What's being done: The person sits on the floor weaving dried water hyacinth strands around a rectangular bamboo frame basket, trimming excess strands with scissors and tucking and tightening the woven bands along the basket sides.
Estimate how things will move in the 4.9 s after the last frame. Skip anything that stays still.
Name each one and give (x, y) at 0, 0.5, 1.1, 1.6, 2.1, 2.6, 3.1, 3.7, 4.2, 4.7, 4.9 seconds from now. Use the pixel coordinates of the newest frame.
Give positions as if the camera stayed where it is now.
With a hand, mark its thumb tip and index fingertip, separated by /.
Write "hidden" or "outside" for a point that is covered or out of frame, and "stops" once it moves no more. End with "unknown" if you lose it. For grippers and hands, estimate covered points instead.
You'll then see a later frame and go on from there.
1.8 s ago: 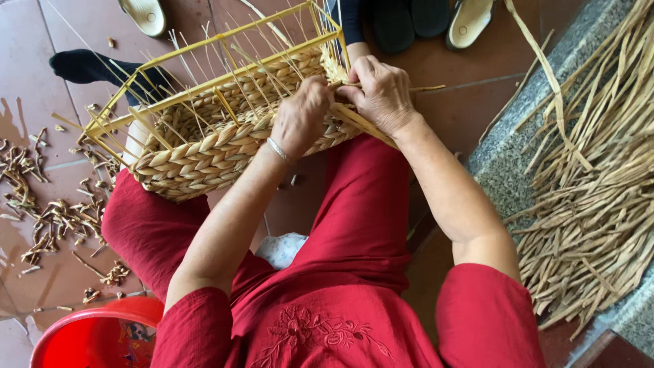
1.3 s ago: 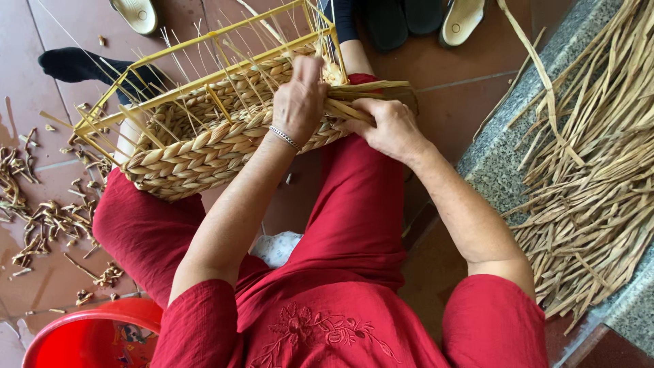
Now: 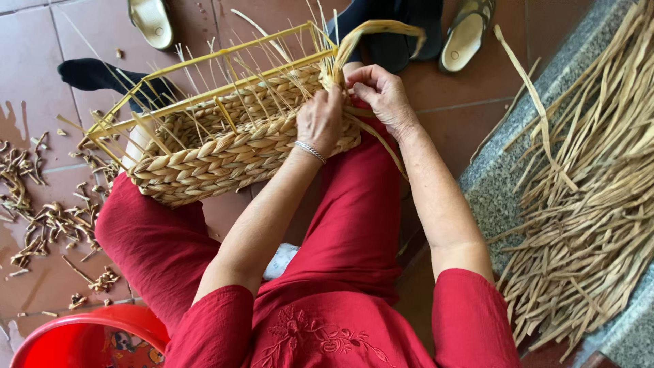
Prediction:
woven water hyacinth basket with rectangular frame: (230, 128) (228, 126) (231, 123) (233, 126) (228, 125) (230, 121) (226, 123) (251, 108) (272, 176) (249, 189) (256, 186)
dried water hyacinth weaving strands: (358, 33) (336, 45) (331, 60) (367, 65) (437, 108) (364, 119) (356, 90) (315, 114) (228, 248) (224, 249) (231, 235)
left hand: (337, 97)/(332, 84) (349, 127)/(340, 94) (257, 209)/(260, 201) (271, 214)/(274, 208) (328, 118)/(333, 101) (339, 93)/(343, 95) (354, 92)/(344, 101) (267, 107)/(264, 114) (187, 223)/(189, 222) (174, 258)/(155, 242) (181, 251)/(162, 229)
right hand: (349, 83)/(347, 74) (347, 73)/(340, 64) (366, 68)/(358, 76) (407, 68)/(396, 82) (459, 97)/(435, 89) (366, 131)/(367, 121) (353, 77)/(353, 77) (336, 111)/(326, 103) (249, 258)/(238, 242) (249, 253)/(239, 244) (250, 240)/(237, 234)

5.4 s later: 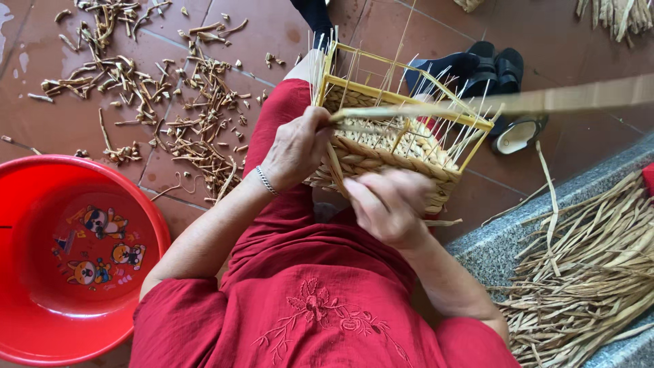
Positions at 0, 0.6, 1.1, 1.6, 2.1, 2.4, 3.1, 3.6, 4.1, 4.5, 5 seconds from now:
dried water hyacinth weaving strands: (399, 110) (394, 127) (356, 147) (407, 168) (419, 181) (451, 100) (385, 102) (414, 101) (387, 173) (427, 180) (406, 170)
left hand: (330, 130)/(326, 120) (333, 138)/(338, 129) (322, 149)/(328, 140) (334, 134)/(345, 120) (341, 143)/(359, 126) (350, 141)/(349, 132) (350, 164)/(362, 138) (342, 163)/(344, 156) (356, 133)/(362, 114) (358, 134)/(357, 101) (367, 140)/(366, 141)
right hand: (350, 179)/(346, 176) (332, 169)/(324, 154) (351, 149)/(359, 141) (338, 186)/(356, 172) (391, 179)/(402, 172) (379, 161)/(389, 160) (356, 174)/(352, 159) (365, 150)/(385, 143) (383, 180)/(397, 175) (466, 197)/(480, 202) (375, 185)/(386, 170)

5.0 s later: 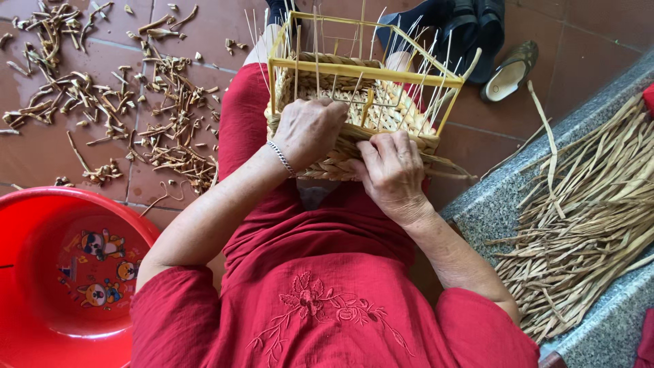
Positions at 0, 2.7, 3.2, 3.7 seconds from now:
long loose dried water hyacinth strand: hidden (426, 354) (467, 266) (476, 250)
right hand: (354, 163)/(362, 146) (451, 320)/(452, 320) (508, 263)/(512, 252) (438, 292)/(434, 283)

